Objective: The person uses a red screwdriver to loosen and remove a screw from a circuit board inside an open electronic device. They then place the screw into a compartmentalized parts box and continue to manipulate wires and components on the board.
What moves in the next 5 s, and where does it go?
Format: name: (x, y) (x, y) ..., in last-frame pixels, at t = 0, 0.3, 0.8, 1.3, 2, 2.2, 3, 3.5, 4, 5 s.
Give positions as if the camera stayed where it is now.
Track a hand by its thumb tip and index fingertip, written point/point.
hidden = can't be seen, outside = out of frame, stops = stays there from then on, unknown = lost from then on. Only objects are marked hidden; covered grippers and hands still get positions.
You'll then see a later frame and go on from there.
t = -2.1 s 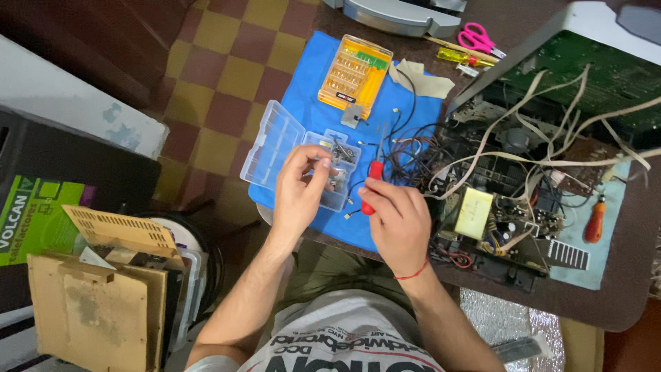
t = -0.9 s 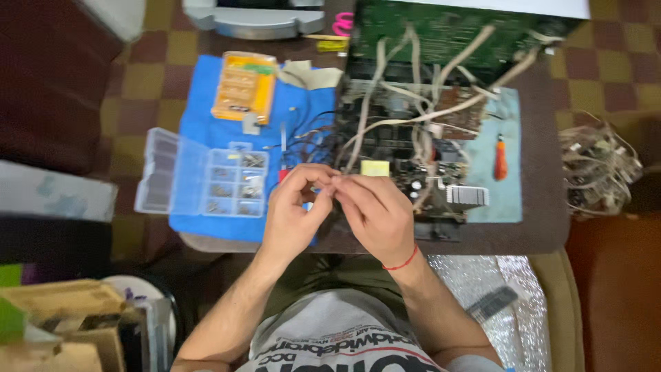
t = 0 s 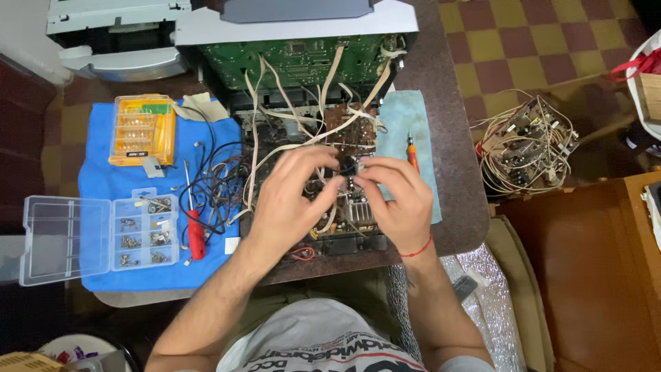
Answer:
small brown circuit board: (349, 128) (349, 128) (354, 132) (357, 135) (356, 133) (356, 133) (360, 146) (363, 147) (362, 150) (363, 155)
small metal screw: (357, 168) (380, 156) (384, 127) (389, 122) (392, 121) (396, 119) hidden hidden hidden hidden
left hand: (339, 178)/(341, 162) (348, 168)/(338, 118) (357, 173)/(344, 97) (344, 159)/(342, 104) (343, 155)/(342, 104) (342, 155)/(343, 103) (345, 172)/(354, 119) (346, 172)/(364, 124) (343, 173)/(361, 129) (339, 173)/(358, 132)
right hand: (361, 173)/(360, 171) (383, 154)/(384, 154) (389, 127)/(392, 124) (398, 122)/(396, 118) (398, 124)/(396, 119) (404, 118)/(401, 114) (386, 136)/(381, 130) (381, 135)/(379, 132) (380, 135)/(391, 130) (382, 132)/(382, 120)

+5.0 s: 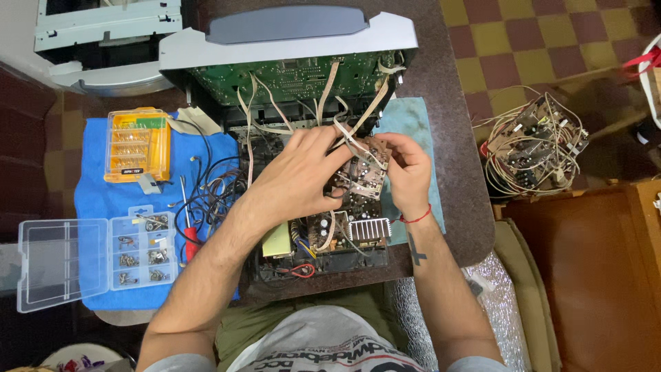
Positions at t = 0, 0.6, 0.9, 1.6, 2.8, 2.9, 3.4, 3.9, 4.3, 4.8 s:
left hand: (337, 192)/(356, 149) (337, 193)/(356, 145) (339, 195)/(358, 147) (341, 196)/(351, 146) (349, 193)/(366, 141) (351, 196)/(366, 144) (349, 199)/(366, 146) (352, 199)/(370, 143) stops
right hand: (381, 146)/(381, 133) (384, 149)/(389, 143) (382, 147)/(386, 145) (375, 150)/(380, 154) (392, 143)/(391, 148) (390, 141)/(391, 147) (389, 143)/(386, 148) (395, 142)/(391, 147) (398, 144)/(392, 144) (391, 144)/(389, 145)

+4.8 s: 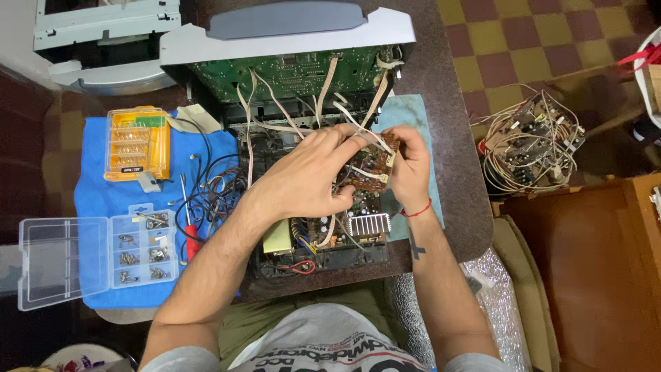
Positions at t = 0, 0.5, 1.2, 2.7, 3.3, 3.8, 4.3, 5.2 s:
small brown circuit board: (368, 161) (367, 158) (364, 161) (362, 159) (361, 160) (356, 153) (358, 144) (361, 143)
small metal screw: hidden (396, 138) (388, 145) hidden hidden (386, 132) (383, 132) hidden
left hand: (351, 191)/(370, 139) (346, 188)/(366, 131) (339, 185)/(362, 142) (347, 189)/(362, 128) (345, 187)/(362, 120) (341, 182)/(350, 136) (345, 170)/(352, 130) (349, 169)/(353, 127)
right hand: (389, 140)/(388, 141) (402, 142)/(402, 144) (396, 149)/(400, 150) (381, 144)/(385, 134) (389, 140)/(389, 134) (390, 135)/(396, 127) (390, 137)/(391, 130) (391, 139)/(390, 136)

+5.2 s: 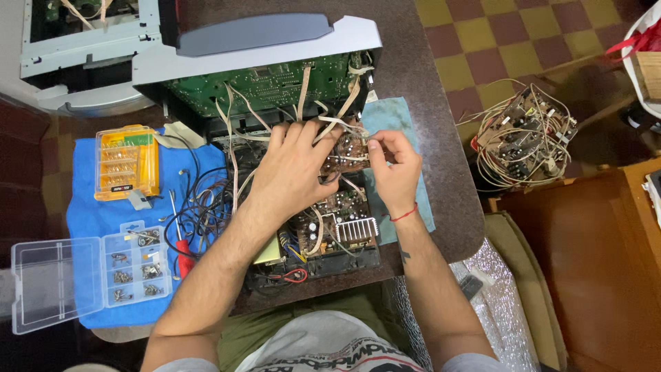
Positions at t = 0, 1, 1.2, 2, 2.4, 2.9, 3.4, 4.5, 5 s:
left hand: (334, 175)/(334, 134) (326, 198)/(326, 120) (329, 200)/(331, 124) (330, 180)/(332, 131) (331, 181)/(331, 130) (325, 182)/(325, 128) stops

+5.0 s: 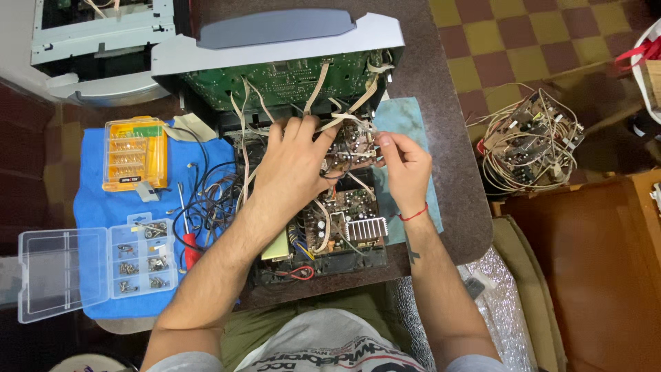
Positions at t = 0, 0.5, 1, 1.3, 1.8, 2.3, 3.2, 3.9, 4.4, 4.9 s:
left hand: (334, 176)/(334, 129) (332, 177)/(334, 129) (333, 180)/(335, 131) (332, 181)/(334, 129) (331, 182)/(333, 131) (328, 182)/(337, 134) (328, 179)/(335, 136) (327, 176)/(338, 132) (327, 175)/(338, 132) (334, 189)/(341, 140)
right hand: (385, 138)/(378, 135) (385, 140)/(379, 138) (380, 142)/(380, 137) (387, 138)/(384, 129) (394, 140)/(397, 140) (384, 139)/(389, 139) (385, 140)/(386, 140) (384, 141)/(385, 139) (384, 140)/(384, 139) (390, 138)/(391, 139)

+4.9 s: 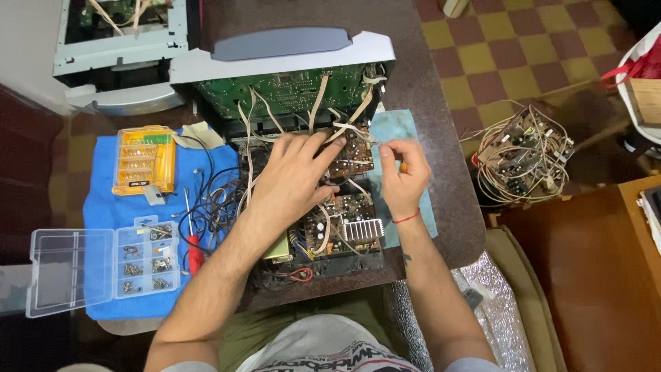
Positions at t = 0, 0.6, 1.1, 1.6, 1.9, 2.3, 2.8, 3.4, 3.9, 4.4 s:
small metal screw: (376, 145) (330, 196) (286, 227) (261, 249) (250, 249) (249, 247) (241, 247) (232, 247) (229, 246) (224, 252)
left hand: (334, 191)/(340, 144) (326, 213)/(330, 184) (283, 230)/(289, 218) (253, 254)/(255, 250) (240, 257)/(242, 252) (238, 253)/(239, 248) (232, 251)/(232, 247) (225, 253)/(222, 243) (221, 251)/(223, 247) (215, 252)/(220, 248)
right hand: (386, 144)/(387, 145) (332, 196)/(332, 196) (291, 231)/(284, 229) (264, 245)/(265, 232) (254, 248)/(254, 231) (247, 248)/(256, 232) (249, 243)/(248, 231) (248, 238)/(244, 238) (237, 241)/(233, 240) (232, 248)/(229, 247)

